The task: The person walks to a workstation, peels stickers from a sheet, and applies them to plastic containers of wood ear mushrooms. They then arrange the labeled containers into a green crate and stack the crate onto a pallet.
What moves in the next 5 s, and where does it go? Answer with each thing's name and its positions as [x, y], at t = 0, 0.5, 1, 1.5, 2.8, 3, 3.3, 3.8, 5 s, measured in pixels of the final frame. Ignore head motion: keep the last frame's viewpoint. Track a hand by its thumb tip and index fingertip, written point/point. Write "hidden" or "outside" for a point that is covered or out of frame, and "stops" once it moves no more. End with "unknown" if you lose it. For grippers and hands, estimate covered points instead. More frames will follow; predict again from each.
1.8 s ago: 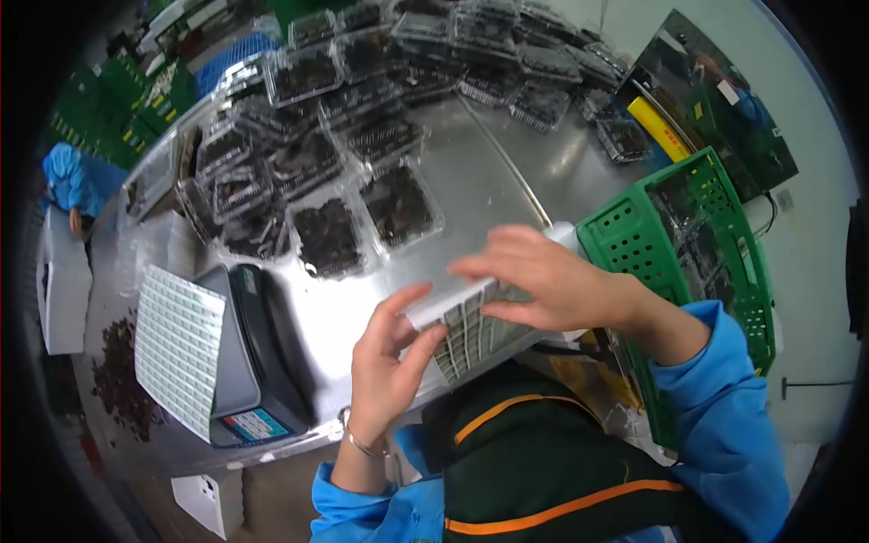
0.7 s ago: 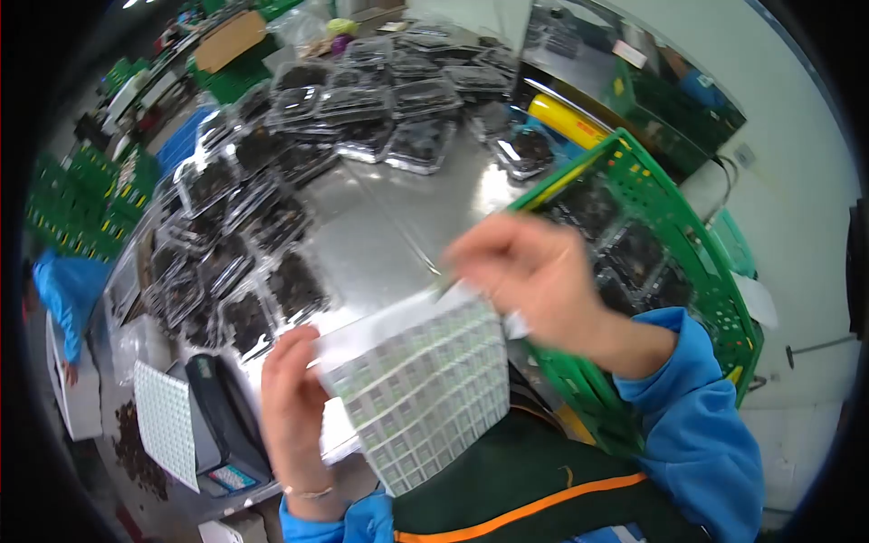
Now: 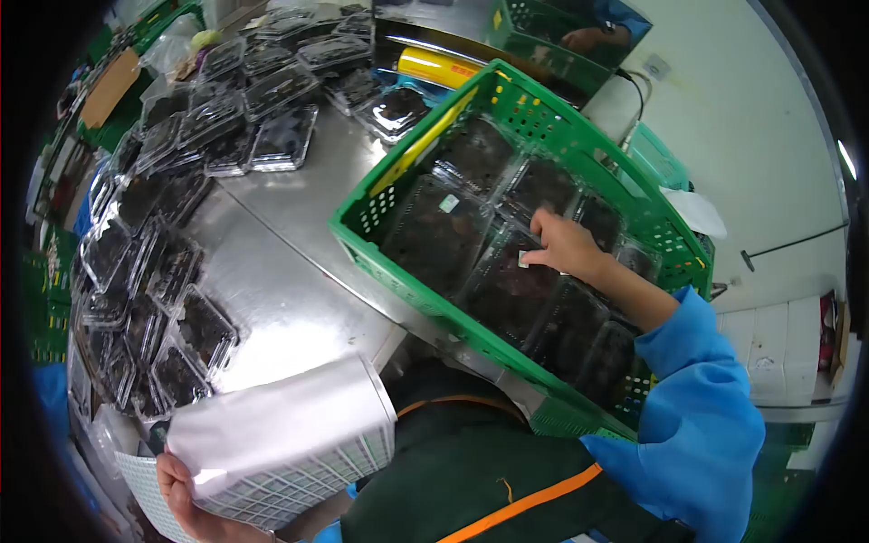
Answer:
sticker sheet: [285, 448] [315, 411] [361, 401] [330, 442] [325, 401] [337, 413] [327, 411] [315, 431] [298, 390]
strip of stickers: hidden hidden hidden hidden [527, 130] [541, 144] [558, 160] [566, 179] hidden
left hand: [172, 481]/[181, 474] [214, 432]/[204, 400] [258, 437]/[215, 367] [191, 478]/[206, 475] [225, 400]/[245, 418] [240, 405]/[261, 428] [236, 410]/[257, 421] [229, 445]/[235, 442] [235, 425]/[221, 421]
right hand: [528, 261]/[538, 238] [625, 325]/[624, 303] [495, 391]/[486, 286] [331, 423]/[330, 418] [501, 107]/[515, 115] [499, 133]/[514, 127] [540, 150]/[543, 154] [546, 173]/[551, 175] [667, 289]/[664, 252]

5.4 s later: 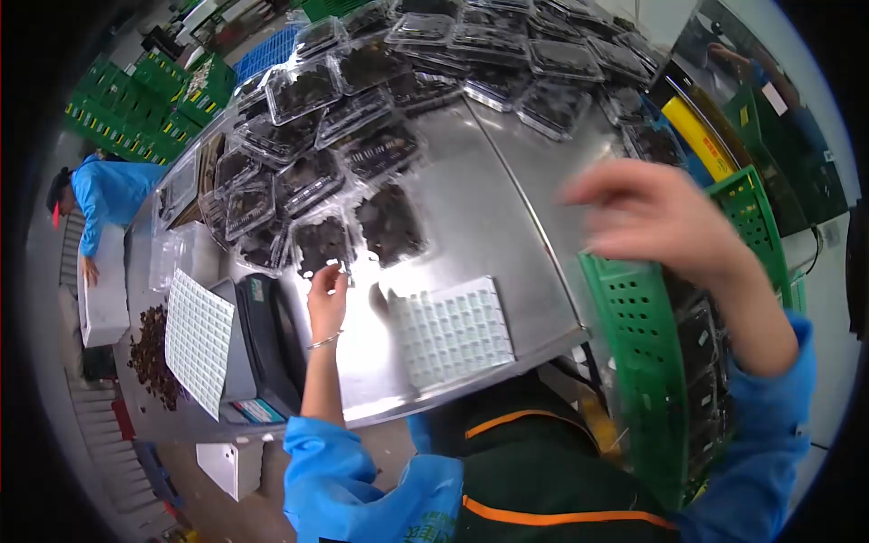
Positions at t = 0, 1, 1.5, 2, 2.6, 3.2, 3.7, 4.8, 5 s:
clear mushroom container: [322, 244] [301, 245] [314, 250] [340, 183] [731, 223] hidden hidden hidden hidden
clear mushroom container: [388, 221] [388, 221] [388, 221] [465, 174] [739, 314] hidden hidden hidden hidden
clear mushroom container: hidden hidden hidden hidden hidden [274, 140] [333, 131] [375, 214] [410, 121]
clear mushroom container: hidden hidden hidden hidden hidden hidden [421, 116] [467, 133] [595, 55]
small green and white sticker: hidden [360, 233] [364, 198] [494, 164] hidden hidden hidden hidden hidden
left hand: [344, 278]/[338, 269] [338, 238]/[349, 231] [294, 269]/[276, 263] [311, 231]/[308, 215] [727, 208]/[722, 181] [268, 135]/[235, 152] [306, 132]/[317, 130] [327, 207]/[348, 193] [324, 103]/[341, 86]
right hand: [613, 249]/[585, 202] [346, 230]/[346, 227] [373, 169]/[364, 158] [506, 189]/[528, 160] [757, 335]/[758, 333] [348, 108]/[376, 108] [442, 90]/[432, 95] [499, 132]/[491, 129] [665, 83]/[651, 78]

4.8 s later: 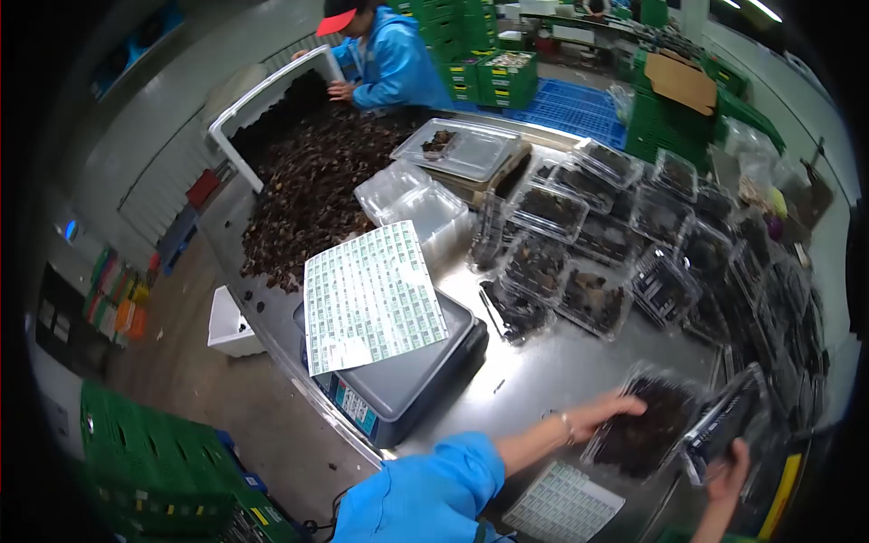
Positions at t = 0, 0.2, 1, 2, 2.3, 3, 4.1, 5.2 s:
clear mushroom container: [644, 426] [756, 453] hidden outside stops
left hand: [644, 408]/[655, 404] [762, 421]/[771, 415] unknown

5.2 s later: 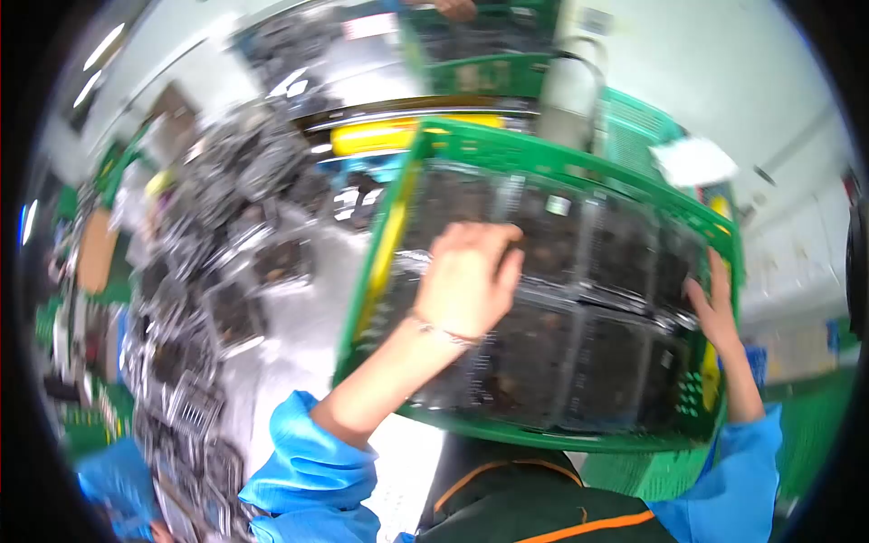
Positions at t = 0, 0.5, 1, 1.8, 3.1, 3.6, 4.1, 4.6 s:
sticker sheet: [405, 495] [405, 495] [405, 495] [405, 495] outside [451, 531] [463, 538] [449, 538]
clear mushroom container: [282, 262] [288, 258] [286, 254] [670, 386] hidden hidden hidden hidden
left hand: [509, 256]/[509, 233] [270, 260]/[279, 269] [280, 258]/[285, 260] unknown
right hand: [687, 286]/[705, 254] [662, 385]/[676, 350] [660, 384]/[674, 351] [701, 389]/[695, 369] outside outside outside outside

